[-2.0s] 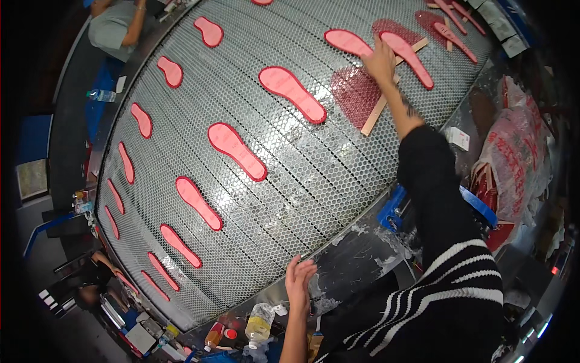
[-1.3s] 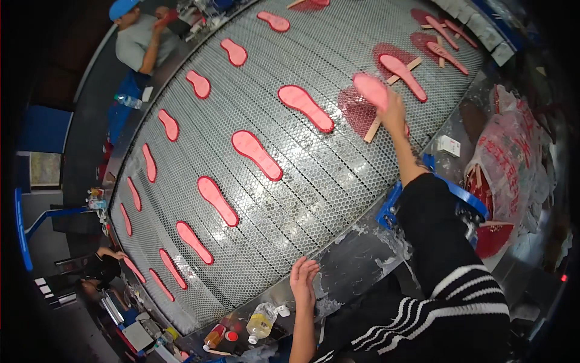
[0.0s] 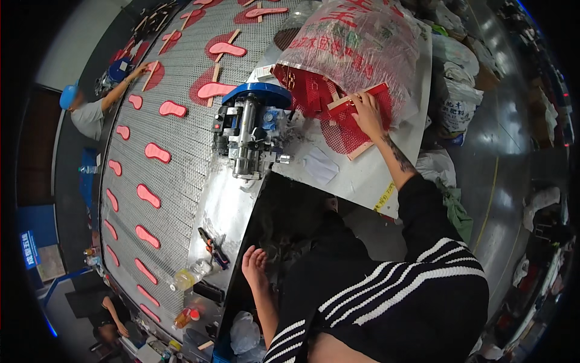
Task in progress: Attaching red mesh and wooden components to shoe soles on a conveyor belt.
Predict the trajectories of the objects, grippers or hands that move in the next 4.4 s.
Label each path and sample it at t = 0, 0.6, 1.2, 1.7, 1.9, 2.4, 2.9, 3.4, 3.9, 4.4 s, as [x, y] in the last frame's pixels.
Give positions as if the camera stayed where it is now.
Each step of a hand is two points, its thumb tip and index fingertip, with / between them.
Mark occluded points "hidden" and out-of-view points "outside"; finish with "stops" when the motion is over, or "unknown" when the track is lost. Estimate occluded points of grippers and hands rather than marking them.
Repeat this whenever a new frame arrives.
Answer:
red mesh upper with strip: [364, 107] [365, 120] [325, 220] [299, 212] [296, 210] [269, 193] [270, 202] [267, 193] [239, 208] [241, 209]
left hand: [253, 254]/[252, 248] [280, 230]/[277, 220] [288, 230]/[292, 211] [266, 192]/[274, 200] [262, 189]/[271, 198] [233, 188]/[243, 189] [254, 222]/[258, 217] [263, 218]/[266, 211] [227, 223]/[230, 218] [243, 228]/[222, 202]
right hand: [354, 106]/[355, 101] [369, 114]/[366, 108] [319, 211]/[324, 191] [315, 225]/[312, 222] [310, 223]/[309, 219] [288, 196]/[285, 195] [293, 180]/[291, 184] [276, 185]/[278, 189] [240, 194]/[249, 200] [253, 266]/[236, 218]

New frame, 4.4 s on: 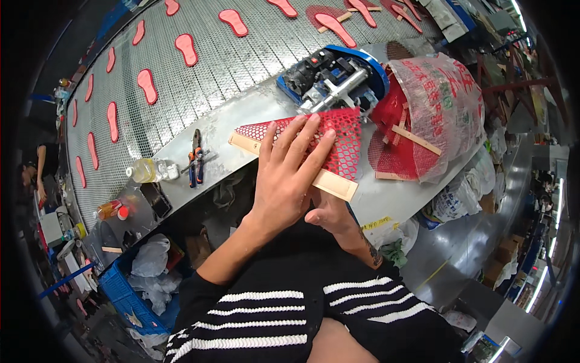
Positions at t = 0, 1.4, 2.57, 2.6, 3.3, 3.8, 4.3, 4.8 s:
pink shoe sole: [282, 5] [282, 5] outside [278, 2] [313, 26] stops
red mesh upper with strip: [308, 150] [239, 57] [279, 22] stops
red mesh upper with strip: [410, 151] [410, 151] [410, 151] [410, 151] [410, 151] [415, 149] [420, 162] [349, 162]
left hand: [316, 171]/[327, 132] [212, 114]/[201, 73] [198, 107]/[191, 93] [197, 108]/[189, 93] [205, 178]/[203, 156] [236, 216]/[237, 199] [289, 201]/[293, 187] [329, 165]/[337, 165]
right hand: [307, 218]/[299, 154] [257, 44]/[252, 43] [292, 14]/[302, 3] [285, 19]/[296, 8] [286, 177]/[284, 180] [400, 143]/[406, 135] [422, 158]/[424, 164] [343, 180]/[362, 161]

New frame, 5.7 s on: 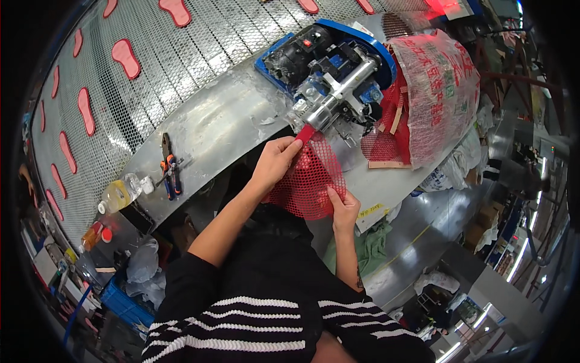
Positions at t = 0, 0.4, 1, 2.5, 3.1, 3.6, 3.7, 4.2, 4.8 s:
pink shoe sole: [175, 9] [175, 9] [175, 9] [175, 9] outside outside outside [258, 10] [258, 10]
red mesh upper with strip: [308, 177] [285, 149] [282, 158] [190, 48] outside stops
left hand: [300, 141]/[302, 155] [267, 118]/[277, 126] [260, 173]/[266, 171] [153, 91]/[164, 72] [142, 96]/[149, 95] [138, 97]/[146, 93] [135, 98]/[144, 92] [136, 143]/[144, 129] [158, 158]/[168, 149]
right hand: [330, 189]/[328, 185] [320, 158]/[317, 157] [328, 154]/[321, 156] [208, 52]/[206, 41] outside outside [231, 10]/outside [179, 183]/[174, 167] [256, 185]/[254, 181]

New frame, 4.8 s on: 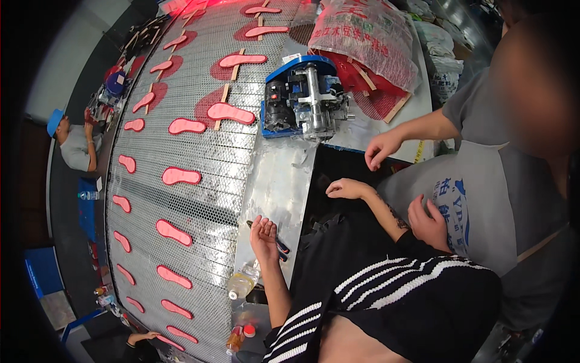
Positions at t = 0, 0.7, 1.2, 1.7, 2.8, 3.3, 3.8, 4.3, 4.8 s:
red mesh upper with strip: [382, 103] [382, 103] [382, 103] [388, 103] [351, 149] [346, 154] [301, 157] [347, 156] [345, 153]
left hand: [257, 225]/[259, 216] [264, 237]/[266, 230] [264, 237]/[266, 231] [269, 228]/[271, 222] [343, 163]/[345, 166] [334, 168]/[338, 167] [287, 183]/[299, 175] [339, 162]/[344, 165] [328, 154]/[338, 157]
right hand: [332, 192]/[329, 192] [332, 193]/[330, 194] [344, 166]/[341, 163] [385, 128]/[388, 127] [363, 150]/[361, 151] [376, 168]/[371, 166] [350, 196]/[340, 172] [386, 175]/[374, 163] [377, 168]/[369, 162]

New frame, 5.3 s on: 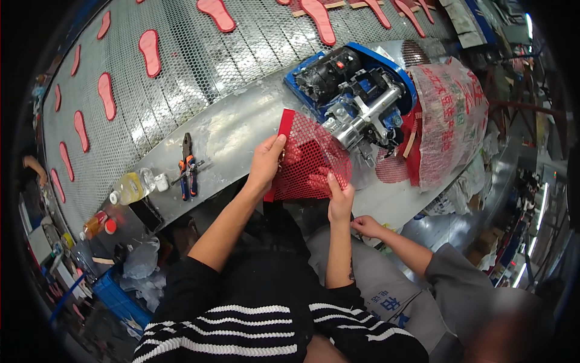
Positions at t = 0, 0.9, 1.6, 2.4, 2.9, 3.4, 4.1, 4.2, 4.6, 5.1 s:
red mesh upper with strip: [308, 159] [306, 163] [238, 160] [326, 261] [327, 270] [314, 268] [338, 254] [341, 246] [311, 244] [236, 205]
left hand: [284, 138]/[293, 143] [286, 186]/[295, 177] [244, 179]/[252, 167] [288, 275]/[300, 268] [285, 289]/[292, 278] [280, 302]/[290, 290] [303, 282]/[309, 268] [307, 274]/[313, 260] [280, 272]/[288, 261] [214, 238]/[215, 216]
right hand: [330, 175]/[323, 170] [344, 177]/[341, 174] [323, 175]/[301, 168] [411, 266]/[392, 231] [408, 274]/[389, 246] unknown

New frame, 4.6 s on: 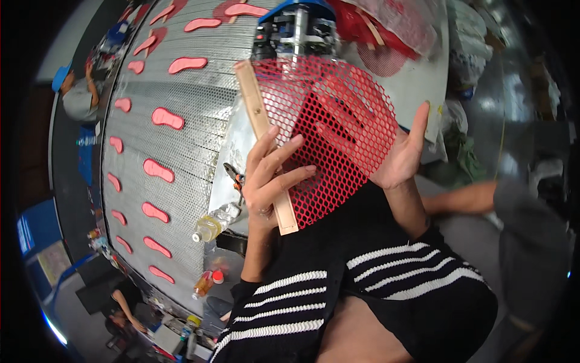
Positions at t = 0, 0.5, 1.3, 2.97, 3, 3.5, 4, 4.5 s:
pink shoe sole: [168, 119] [168, 119] [168, 119] [154, 131] [160, 126] [167, 130] stops
red mesh upper with strip: [314, 138] [263, 156] [201, 186] [202, 190] [202, 189] [195, 164] [173, 102] [217, 29]
left hand: [313, 184]/[310, 167] [257, 195]/[244, 175] [192, 199]/[196, 195] [194, 206]/[196, 202] [194, 208]/[197, 204] [196, 179]/[193, 169] [161, 151]/[160, 140] [188, 148]/[188, 145]
right hand: [427, 103]/[353, 81] [309, 91]/[264, 109] [193, 102]/[194, 97] [150, 128]/[151, 128] [157, 125]/[159, 124] [201, 185]/[189, 159] [171, 83]/[167, 81] [227, 20]/[235, 14]

